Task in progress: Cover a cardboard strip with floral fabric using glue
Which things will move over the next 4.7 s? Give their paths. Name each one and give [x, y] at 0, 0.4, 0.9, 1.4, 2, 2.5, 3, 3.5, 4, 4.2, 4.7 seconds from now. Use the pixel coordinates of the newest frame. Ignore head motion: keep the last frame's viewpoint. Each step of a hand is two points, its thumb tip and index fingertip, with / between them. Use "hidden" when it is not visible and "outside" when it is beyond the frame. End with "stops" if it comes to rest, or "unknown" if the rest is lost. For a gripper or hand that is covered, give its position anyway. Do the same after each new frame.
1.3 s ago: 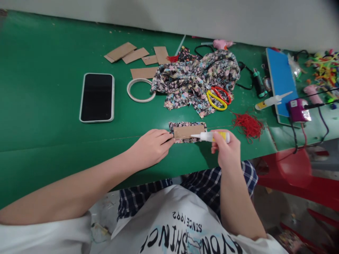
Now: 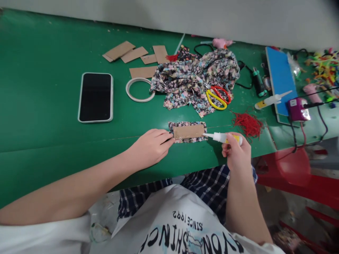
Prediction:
white glue bottle with yellow label: [226, 138] [211, 147] [209, 151] [204, 151] [225, 144] [215, 144] [226, 137] [214, 134] [189, 126] stops
right hand: [226, 134]/[226, 135] [210, 149]/[217, 144] [205, 154]/[214, 152] [202, 153]/[208, 147] [216, 143]/[222, 140] [214, 142]/[219, 139] [216, 136]/[222, 135] [208, 133]/[211, 128] [184, 126]/[188, 124] stops

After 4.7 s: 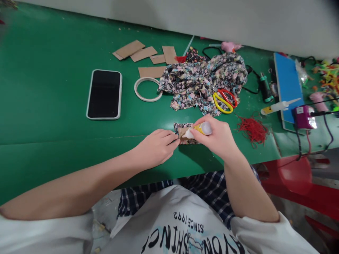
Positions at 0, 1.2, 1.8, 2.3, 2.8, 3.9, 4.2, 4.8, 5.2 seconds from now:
white glue bottle with yellow label: [198, 130] [198, 128] [200, 130] [198, 133] [198, 130] [204, 127] [206, 134] [198, 135] [204, 133]
left hand: [175, 149]/[181, 142] [175, 148]/[181, 142] [175, 147]/[180, 142] [174, 145]/[178, 142] [164, 137]/[176, 132] [176, 150]/[178, 149] stops
right hand: [190, 130]/[194, 127] [195, 127]/[197, 124] [194, 131]/[196, 128] [193, 134]/[194, 130] [192, 131]/[194, 127] [200, 128]/[202, 124] [204, 133]/[205, 130] stops

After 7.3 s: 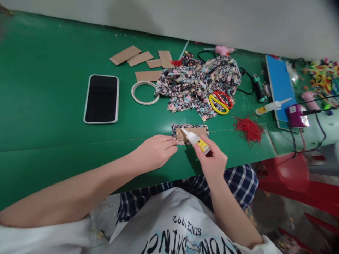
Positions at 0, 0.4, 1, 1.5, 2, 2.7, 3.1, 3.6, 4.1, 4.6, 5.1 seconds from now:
white glue bottle with yellow label: [197, 141] [197, 143] [210, 141] [202, 141] [199, 141] [205, 142] [204, 142] [197, 146] [206, 145] [194, 150] [205, 144]
right hand: [197, 146]/[202, 136] [201, 147]/[205, 138] [207, 145]/[212, 137] [200, 144]/[201, 137] [200, 144]/[202, 136] [199, 145]/[204, 137] [197, 145]/[203, 138] [197, 148]/[203, 140] [203, 149]/[209, 142] [193, 155]/[197, 145] [199, 150]/[203, 141]

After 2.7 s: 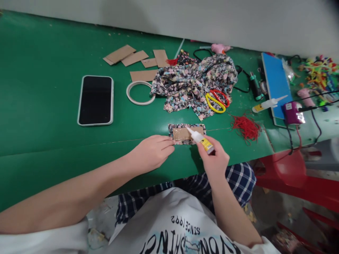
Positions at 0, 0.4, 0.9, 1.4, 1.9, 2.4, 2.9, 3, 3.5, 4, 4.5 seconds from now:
white glue bottle with yellow label: [202, 141] [201, 141] [193, 146] [203, 145] [191, 150] [202, 144] [191, 147] [208, 145] [193, 147] [202, 145] [206, 145]
right hand: [196, 145]/[201, 137] [193, 145]/[199, 137] [193, 148]/[199, 140] [200, 149]/[206, 141] [190, 155]/[193, 145] [195, 150]/[199, 140] [195, 152]/[199, 142] [199, 150]/[205, 141] [194, 152]/[200, 143] [200, 149]/[206, 142] [200, 150]/[206, 141]

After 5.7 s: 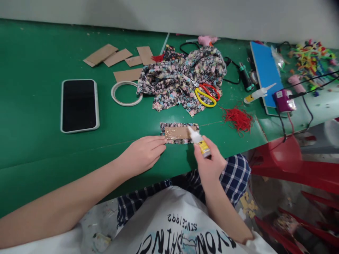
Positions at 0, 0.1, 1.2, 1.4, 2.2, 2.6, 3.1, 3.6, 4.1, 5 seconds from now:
white glue bottle with yellow label: [200, 142] [183, 143] [221, 132] [210, 126] [199, 124] [197, 123] [202, 123] [209, 123] [212, 124] [213, 126]
left hand: [162, 150]/[166, 149] [162, 151]/[166, 149] [161, 151]/[165, 149] [162, 151]/[166, 149] [162, 151]/[166, 149] [162, 151]/[166, 148] [162, 151]/[166, 149] [162, 151]/[166, 149] [162, 152]/[170, 147] [167, 154]/[173, 143]
right hand: [194, 146]/[200, 137] [185, 147]/[190, 137] [225, 133]/[218, 129] [212, 121]/[213, 126] [196, 119]/[204, 126] [195, 118]/[202, 125] [198, 117]/[206, 125] [203, 117]/[211, 127] [207, 119]/[213, 126] [207, 124]/[212, 126]

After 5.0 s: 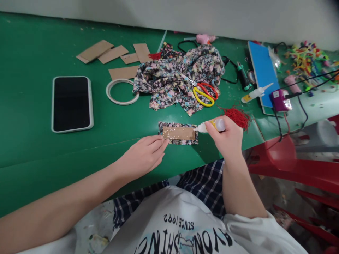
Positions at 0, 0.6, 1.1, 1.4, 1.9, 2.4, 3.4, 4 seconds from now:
white glue bottle with yellow label: [211, 126] [211, 125] [211, 134] [206, 136] [195, 136] [193, 136] [207, 134] [211, 133]
right hand: [206, 123]/[211, 126] [206, 123]/[210, 124] [204, 133]/[208, 133] [199, 133]/[205, 134] [189, 134]/[196, 135] [187, 134]/[193, 134] [203, 130]/[208, 134] [205, 128]/[211, 132]

